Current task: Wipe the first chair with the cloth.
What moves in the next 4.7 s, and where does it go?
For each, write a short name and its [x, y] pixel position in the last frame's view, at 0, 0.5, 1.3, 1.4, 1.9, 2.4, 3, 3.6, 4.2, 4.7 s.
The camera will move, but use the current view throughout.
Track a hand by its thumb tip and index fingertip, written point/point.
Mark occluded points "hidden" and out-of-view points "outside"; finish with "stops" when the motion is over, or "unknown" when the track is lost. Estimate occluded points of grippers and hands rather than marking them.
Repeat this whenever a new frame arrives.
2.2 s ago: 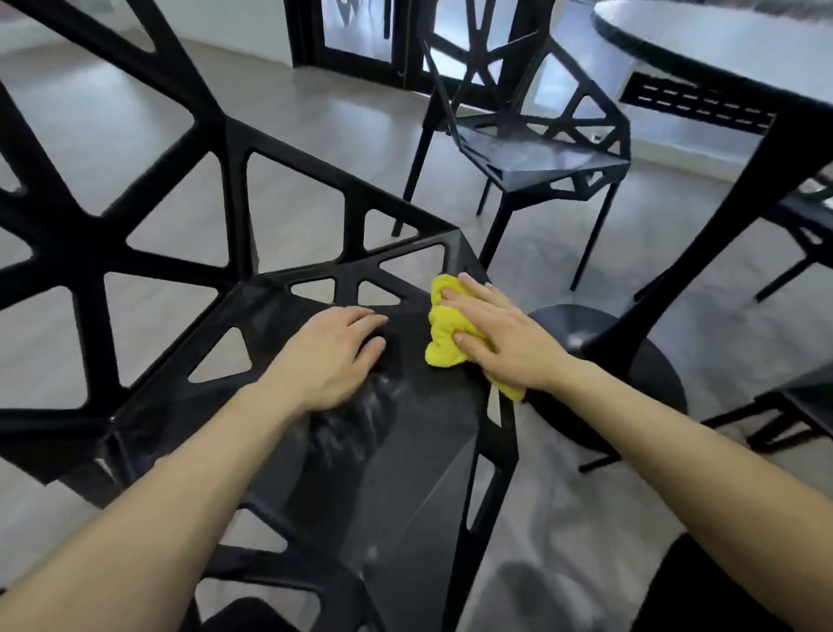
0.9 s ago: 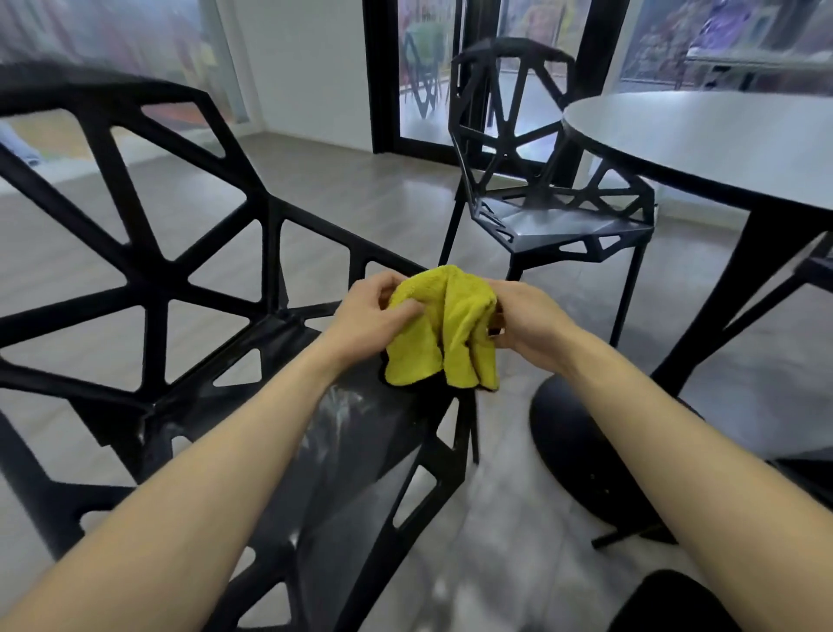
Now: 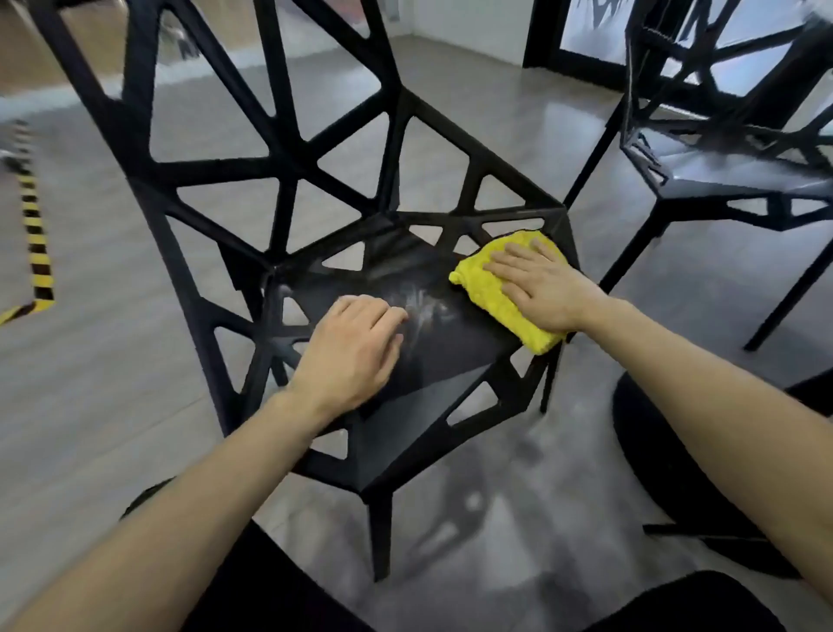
yellow cloth: [508, 287] [457, 282] [313, 336] [361, 316] [338, 317] [396, 314] [290, 275] [284, 263] [348, 261] [362, 257]
left hand: [395, 332]/[396, 318] [295, 280]/[295, 273] [204, 277]/[195, 268] [203, 281]/[195, 281] [205, 287]/[205, 289] [193, 290]/[204, 292] [196, 290]/[208, 288] [196, 277]/[206, 292] [201, 286]/[205, 288] [204, 287]/[204, 284]
right hand: [502, 287]/[489, 269] [431, 279]/[439, 249] [283, 358]/[281, 315] [331, 327]/[331, 291] [319, 337]/[311, 303] [370, 333]/[377, 300] [267, 272]/[283, 252] [263, 269]/[278, 245] [331, 271]/[332, 246] [348, 275]/[344, 245]

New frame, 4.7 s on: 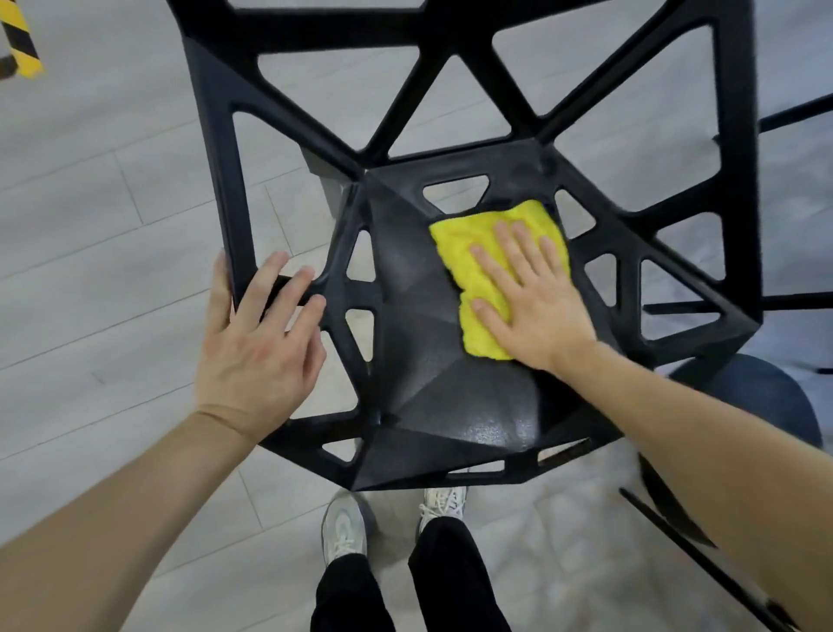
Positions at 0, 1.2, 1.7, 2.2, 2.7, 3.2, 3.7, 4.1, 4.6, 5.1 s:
yellow cloth: [500, 274] [504, 256] [373, 291] [371, 364] [369, 369] [413, 416] [373, 367] [328, 362] [307, 410] [297, 396]
left hand: [308, 320]/[303, 298] [299, 274]/[270, 282] [303, 277]/[275, 281] [299, 278]/[280, 287] [297, 278]/[278, 279] [293, 281]/[277, 280] [300, 290]/[274, 287] [280, 263]/[238, 247] stops
right hand: [474, 295]/[479, 240] [475, 270]/[491, 222] [363, 307]/[363, 257] [359, 378]/[353, 330] [343, 389]/[354, 340] [396, 435]/[399, 386] [354, 384]/[375, 346] [319, 358]/[336, 325] [283, 419]/[316, 379] [263, 405]/[305, 367]

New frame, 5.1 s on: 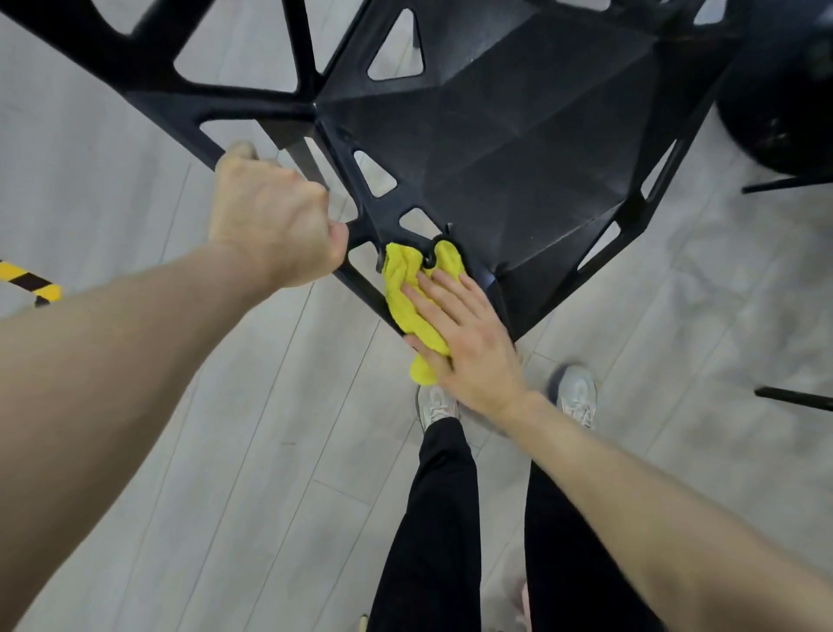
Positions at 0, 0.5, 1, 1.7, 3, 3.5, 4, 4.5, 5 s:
yellow cloth: [424, 305] [422, 303] [331, 240] [209, 155] [575, 241] [637, 259] [690, 269] [644, 220] [677, 215]
left hand: [334, 211]/[292, 238] [290, 170]/[260, 187] [233, 129]/[211, 148] [43, 104]/[46, 94] [517, 268]/[513, 207] [611, 253]/[587, 231] [719, 300]/[688, 257] [522, 232]/[521, 221] [568, 263]/[524, 245]
right hand: [408, 329]/[410, 282] [408, 350]/[431, 288] [347, 296]/[345, 232] [221, 184]/[215, 117] [589, 219]/[566, 197] [686, 249]/[684, 229] [692, 290]/[684, 239] [791, 138]/[766, 134] [787, 189]/[822, 137]

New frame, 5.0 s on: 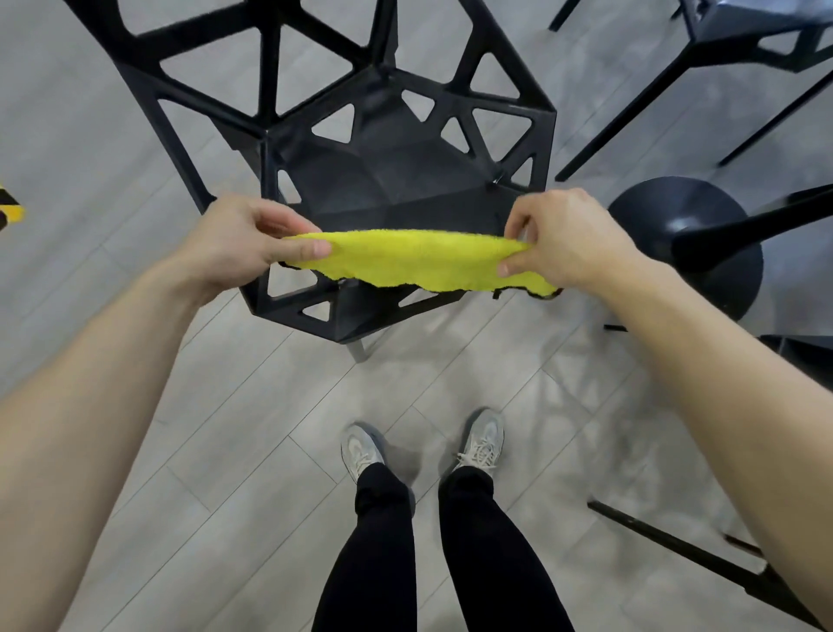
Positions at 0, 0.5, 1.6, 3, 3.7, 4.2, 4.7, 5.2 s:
yellow cloth: [419, 258] [433, 291] [342, 277] [430, 261] [486, 186] [483, 187] [454, 199] [358, 143]
left hand: [332, 254]/[322, 243] [437, 338]/[406, 305] [287, 317]/[260, 287] [375, 275]/[346, 237] [391, 317]/[351, 241] [390, 319]/[350, 246] [397, 290]/[353, 241] [234, 243]/[230, 235]
right hand: [494, 270]/[513, 245] [436, 268]/[423, 300] [318, 325]/[312, 292] [431, 289]/[411, 256] [472, 207]/[459, 166] [477, 224]/[460, 186] [437, 239]/[415, 210] [339, 174]/[325, 134]

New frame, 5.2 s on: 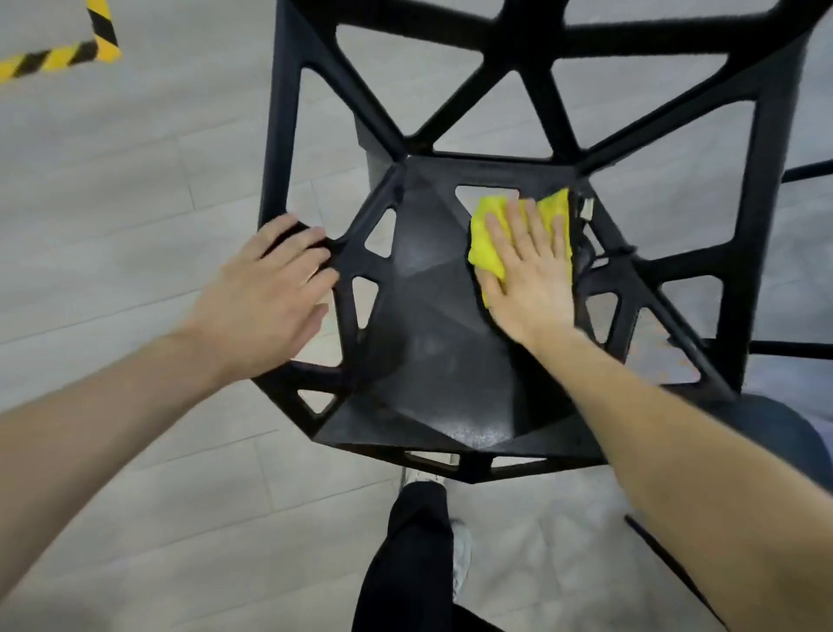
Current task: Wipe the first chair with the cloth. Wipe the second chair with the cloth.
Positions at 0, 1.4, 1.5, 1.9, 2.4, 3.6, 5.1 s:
yellow cloth: [523, 245] [507, 397] [558, 403] [509, 502] outside outside hidden
black geometric lattice chair: [475, 248] [475, 248] [481, 258] [490, 263] [590, 326] [630, 318] [722, 487]
left hand: [320, 297]/[318, 277] [305, 349]/[297, 290] [277, 389]/[306, 292] [272, 396]/[267, 338] [495, 576]/[480, 510] [331, 230]/[334, 92] unknown
right hand: [480, 265]/[491, 212] [476, 424]/[480, 377] [521, 415]/[535, 375] [490, 502]/[501, 459] outside/[668, 626] outside unknown

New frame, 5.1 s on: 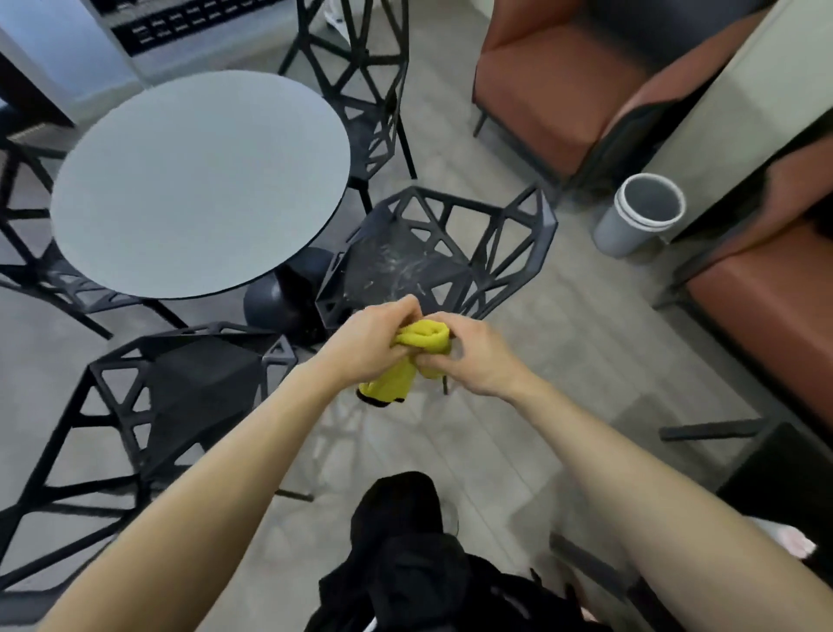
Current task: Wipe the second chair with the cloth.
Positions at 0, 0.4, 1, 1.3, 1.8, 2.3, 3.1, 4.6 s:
yellow cloth: [406, 357] [484, 228] [540, 254] [526, 264] [522, 276] [519, 281] [530, 256] [512, 243]
black geometric lattice chair: [429, 267] [429, 267] [429, 267] [424, 278] [425, 281] [424, 281] [434, 297] [434, 301]
left hand: [420, 347]/[413, 332] [459, 244]/[455, 233] [498, 291]/[503, 310] [464, 337]/[473, 337] [465, 342]/[477, 335] [461, 350]/[473, 342] [511, 340]/[514, 330] [543, 320]/[523, 310]
right hand: [418, 364]/[418, 336] [513, 211]/[492, 212] [540, 252]/[532, 241] [541, 271]/[526, 254] [540, 271]/[519, 266] [534, 286]/[505, 285] [545, 250]/[525, 257] [508, 226]/[513, 253]

